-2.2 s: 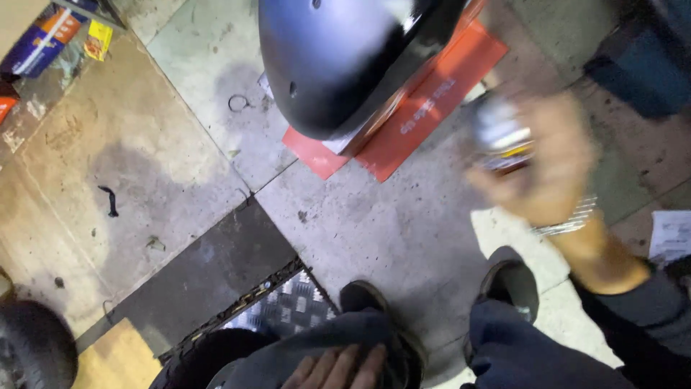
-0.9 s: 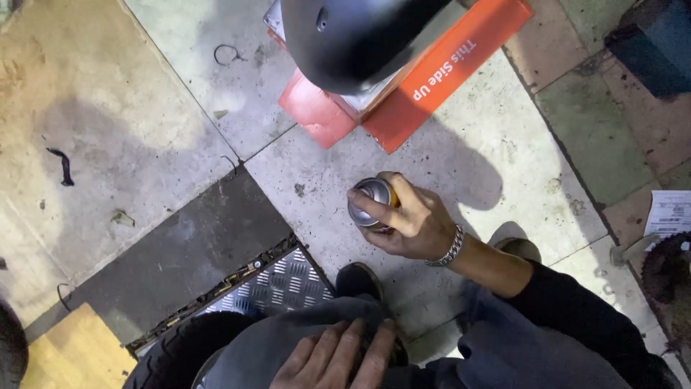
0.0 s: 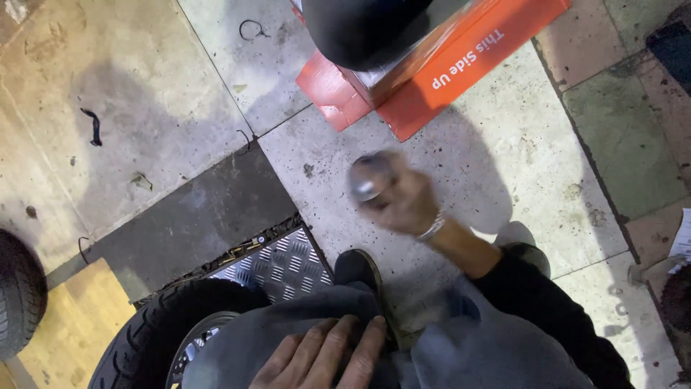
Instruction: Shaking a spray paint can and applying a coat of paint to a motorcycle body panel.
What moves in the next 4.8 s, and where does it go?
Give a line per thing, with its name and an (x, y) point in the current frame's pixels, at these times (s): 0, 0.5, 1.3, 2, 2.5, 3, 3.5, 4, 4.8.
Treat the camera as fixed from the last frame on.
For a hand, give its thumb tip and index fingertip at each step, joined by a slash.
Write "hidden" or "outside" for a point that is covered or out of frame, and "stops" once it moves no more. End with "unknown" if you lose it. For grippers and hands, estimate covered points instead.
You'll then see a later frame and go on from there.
spray paint can: (370, 182) (357, 169) (391, 201) (598, 129) (628, 93) (617, 66) (596, 58) (565, 52) (470, 139)
left hand: (368, 349)/(377, 319) (374, 348)/(384, 317) (384, 350)/(380, 290) (379, 337)/(370, 287) (384, 325)/(369, 280) (367, 325)/(350, 282) (367, 318)/(348, 278) (355, 320)/(338, 280) (355, 317)/(332, 276)
right hand: (360, 183)/(365, 167) (349, 169)/(353, 152) (379, 215)/(374, 182) (539, 135)/(612, 79) (587, 83)/outside (574, 53)/outside (548, 53)/outside (519, 50)/outside (447, 151)/(469, 98)

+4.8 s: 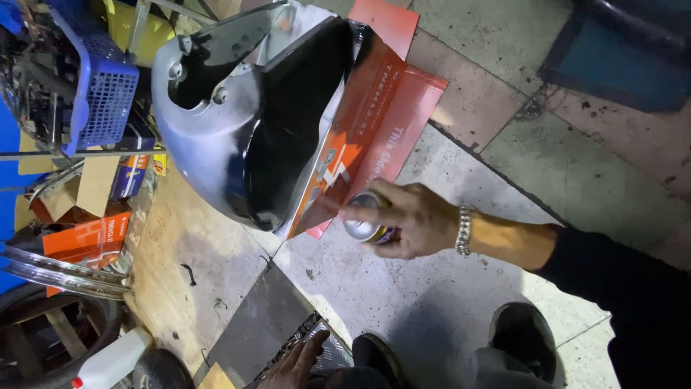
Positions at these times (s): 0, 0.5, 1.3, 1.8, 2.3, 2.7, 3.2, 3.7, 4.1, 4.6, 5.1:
spray paint can: (370, 219) (354, 239) (467, 142) (432, 171) (401, 197) (415, 206) (347, 372) outside (172, 367) (278, 268) (278, 233)
left hand: (343, 373)/(325, 335) (347, 372)/(330, 331) (381, 385)/(373, 358) outside outside outside outside (270, 347)/(274, 325) (182, 293)/(194, 277) (203, 262)/(228, 254) (215, 248)/(238, 238)
right hand: (365, 228)/(348, 196) (362, 252)/(341, 233) (431, 148)/(462, 79) (399, 172)/(409, 121) (374, 194)/(377, 142) (403, 183)/(413, 153) (327, 375)/(334, 318) outside (192, 357)/(231, 384) (271, 261)/(295, 258) (274, 237)/(283, 224)

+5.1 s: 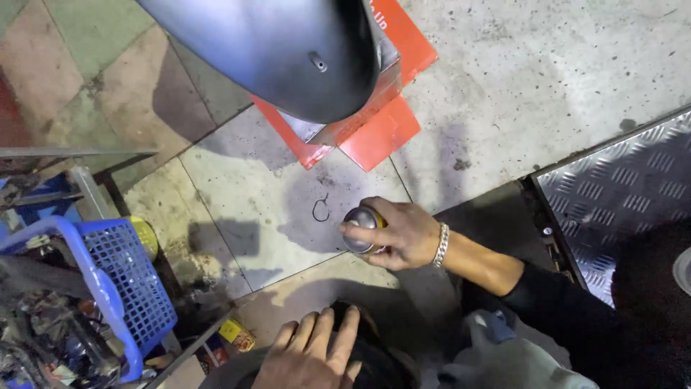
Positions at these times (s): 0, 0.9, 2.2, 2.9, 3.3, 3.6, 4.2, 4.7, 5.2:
spray paint can: (364, 230) (378, 232) (390, 187) (431, 153) (348, 209) (434, 146) (338, 220) (317, 234) (307, 239)
left hand: (355, 367)/(353, 312) (364, 383)/(360, 325) (373, 381)/(376, 330) (379, 380)/(380, 332) (373, 369)/(372, 315) (372, 371)/(370, 315) (374, 372)/(377, 320) (378, 377)/(377, 320) (369, 371)/(373, 316)
right hand: (370, 244)/(351, 213) (379, 253)/(364, 217) (378, 189)/(381, 157) (397, 157)/(418, 114) (350, 222)/(339, 180) (402, 151)/(421, 103) (335, 231)/(323, 201) (317, 246)/(301, 215) (307, 256)/(292, 216)

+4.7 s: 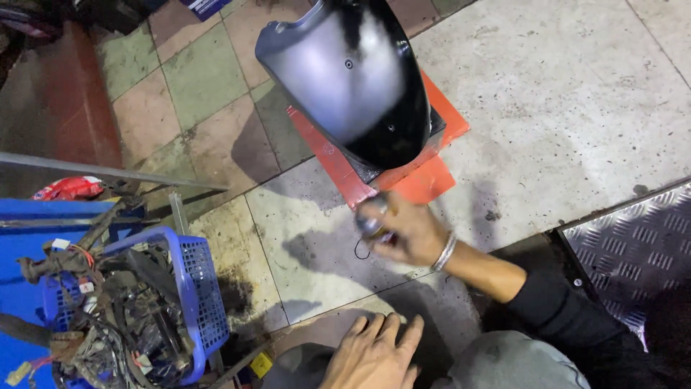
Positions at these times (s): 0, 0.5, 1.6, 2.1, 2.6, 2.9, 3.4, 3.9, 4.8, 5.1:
spray paint can: (375, 221) (367, 224) (395, 195) (371, 225) (360, 228) (477, 155) (459, 168) (430, 171) (351, 219) (436, 137)
left hand: (411, 369)/(412, 315) (403, 363)/(408, 312) (394, 334)/(393, 292) (394, 331)/(395, 290) (392, 321)/(390, 284) (391, 315)/(386, 285) (394, 307)/(388, 277) (385, 303)/(383, 272) (387, 294)/(383, 264) (386, 294)/(382, 263)
right hand: (372, 234)/(366, 203) (364, 240)/(359, 204) (382, 217)/(386, 175) (365, 244)/(354, 204) (358, 242)/(346, 196) (447, 146)/(478, 88) (427, 158)/(450, 98) (397, 169)/(407, 118) (337, 225)/(328, 174) (400, 132)/(412, 66)

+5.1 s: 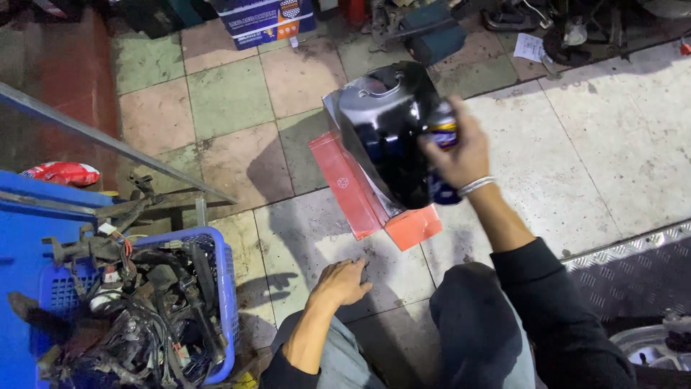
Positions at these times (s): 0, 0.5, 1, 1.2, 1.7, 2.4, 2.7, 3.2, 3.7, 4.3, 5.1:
spray paint can: (444, 151) (460, 133) (429, 139) (428, 143) (432, 161) (409, 170) (413, 177) (389, 197) (389, 211) (399, 172) (421, 218)
left hand: (368, 284)/(361, 261) (369, 284)/(361, 261) (369, 282)/(362, 259) (369, 282)/(363, 260) (376, 300)/(372, 273) (384, 310)/(381, 277) (386, 311)/(380, 277) (384, 309)/(378, 273) (387, 309)/(382, 275) (390, 306)/(388, 273) (443, 278)/(439, 259)
right hand: (417, 144)/(439, 101) (434, 121)/(459, 76) (406, 133)/(425, 88) (402, 137)/(420, 90) (408, 160)/(422, 118) (391, 172)/(398, 140) (395, 180)/(403, 149) (380, 210)/(383, 179) (383, 220)/(384, 195) (382, 187)/(388, 153) (417, 229)/(410, 198)

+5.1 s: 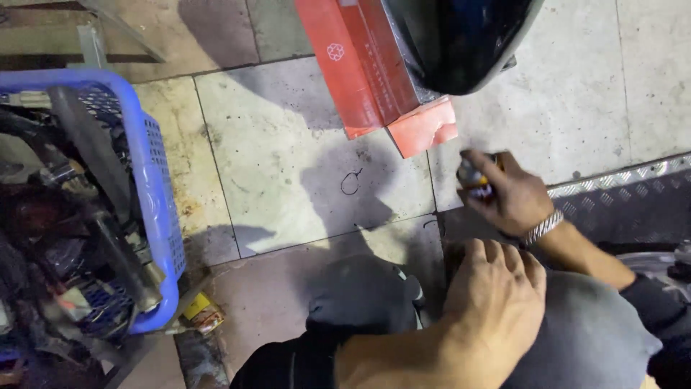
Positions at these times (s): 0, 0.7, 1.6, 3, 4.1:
spray paint can: (479, 178) (533, 185) (439, 184) (482, 147) (500, 126)
orange cardboard box: (378, 67) (378, 67) (378, 67) (398, 49) (407, 65)
black and grey motorcycle body panel: (462, 38) (462, 38) (462, 38) outside outside
left hand: (522, 285)/(513, 251) (510, 281)/(500, 247) (465, 321)/(468, 260) (446, 128)/(431, 85) (333, 7)/outside
right hand: (468, 192)/(469, 146) (509, 177)/(546, 141) (431, 197)/(441, 166) (470, 143)/(493, 108) (491, 121)/(517, 79)

